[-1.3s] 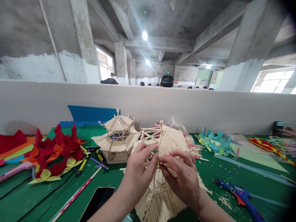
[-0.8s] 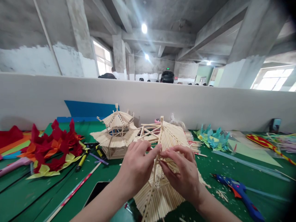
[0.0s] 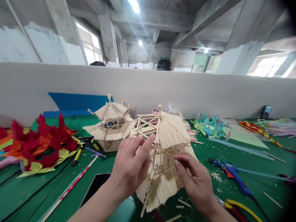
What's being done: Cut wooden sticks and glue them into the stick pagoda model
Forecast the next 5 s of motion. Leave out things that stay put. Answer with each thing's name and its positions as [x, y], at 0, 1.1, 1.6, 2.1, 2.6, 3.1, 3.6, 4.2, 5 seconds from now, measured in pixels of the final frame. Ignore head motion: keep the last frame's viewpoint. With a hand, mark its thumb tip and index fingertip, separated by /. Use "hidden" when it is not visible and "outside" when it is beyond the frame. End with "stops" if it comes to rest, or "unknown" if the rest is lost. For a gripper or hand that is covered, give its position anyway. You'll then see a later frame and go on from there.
short wooden stick: hidden hidden hidden hidden [165, 161] [160, 156] [154, 151] [156, 154] [145, 166]
left hand: [145, 152]/[154, 137] [147, 196]/[157, 189] outside [173, 199]/[179, 199] [168, 165]/[167, 174] [163, 157]/[163, 165] [155, 154]/[155, 154] [154, 161]/[157, 157] [139, 176]/[146, 170]
right hand: [176, 164]/[173, 159] [164, 201]/[164, 194] [165, 204]/[166, 201] [184, 188]/[187, 194] [170, 166]/[166, 153] [169, 161]/[165, 135] [165, 150]/[159, 131] [169, 155]/[165, 131] [201, 202]/[192, 190]

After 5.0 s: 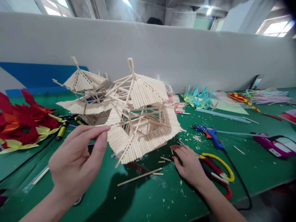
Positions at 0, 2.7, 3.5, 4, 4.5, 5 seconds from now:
scissors with red and yellow handles: [207, 163] [207, 163] [211, 158] [212, 181] [195, 187] [195, 187]
short wooden stick: [111, 127] [172, 171] [167, 162] [170, 162] [169, 160] [166, 162]
left hand: [105, 137]/[110, 130] [174, 165]/[173, 173] [169, 160]/[170, 165] [173, 162]/[171, 162] [169, 161]/[171, 160] [174, 170]/[176, 167]
right hand: [177, 157]/[170, 149] [214, 139]/[211, 135] [222, 166]/[217, 160] [216, 206]/[210, 175] [203, 200]/[193, 179] [193, 180]/[188, 180]

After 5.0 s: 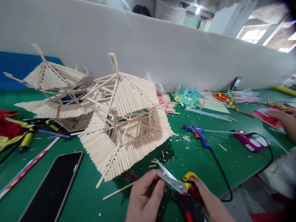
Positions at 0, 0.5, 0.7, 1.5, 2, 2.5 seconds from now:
scissors with red and yellow handles: [186, 191] [187, 193] [187, 193] [190, 201] [193, 195] [189, 197]
short wooden stick: [157, 173] [157, 176] [156, 176] [162, 179] [164, 179] [159, 175]
left hand: [166, 181]/[168, 178] [160, 186]/[167, 179] [159, 185]/[166, 180] [161, 190]/[172, 185] [162, 185]/[169, 183] [159, 184]/[167, 180]
right hand: [184, 185]/[179, 185] [194, 211]/[185, 183] [193, 215]/[185, 183] [196, 213]/[186, 196] [198, 217]/[191, 189] [192, 210]/[184, 190]

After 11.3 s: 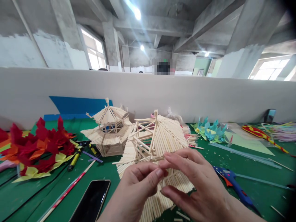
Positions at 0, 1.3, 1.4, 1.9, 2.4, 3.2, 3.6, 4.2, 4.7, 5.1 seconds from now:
short wooden stick: [162, 170] [153, 153] [154, 153] [154, 154] [154, 153] stops
left hand: [166, 171]/[169, 179] [141, 162]/[155, 153] [141, 162]/[155, 152] [141, 160]/[154, 152] [142, 162]/[154, 152] [142, 163]/[153, 149] [142, 162]/[153, 149] [142, 160]/[154, 149] stops
right hand: [168, 186]/[165, 158] [158, 159]/[153, 136] [157, 159]/[153, 136] [158, 159]/[155, 140] [159, 158]/[156, 138] [159, 157]/[157, 135] stops

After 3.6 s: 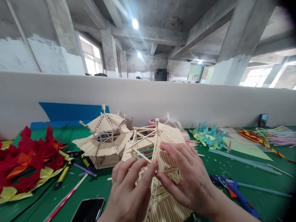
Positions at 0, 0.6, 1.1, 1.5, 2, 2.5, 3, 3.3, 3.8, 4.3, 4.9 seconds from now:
left hand: [143, 179]/[156, 164] [144, 177]/[157, 164] [144, 175]/[159, 161] [143, 175]/[158, 162] [142, 179]/[158, 166] [142, 178]/[160, 162] [137, 178]/[155, 163] [141, 174]/[161, 162] [140, 174]/[160, 163] [141, 177]/[161, 164] [121, 185]/[119, 167]
right hand: [162, 174]/[160, 147] [163, 174]/[160, 147] [162, 174]/[159, 148] [163, 172]/[159, 147] [164, 174]/[160, 148] [164, 173]/[159, 147] [164, 175]/[159, 148] [164, 173]/[159, 147] [163, 172]/[158, 147] [163, 176]/[160, 151] [219, 183]/[224, 177]

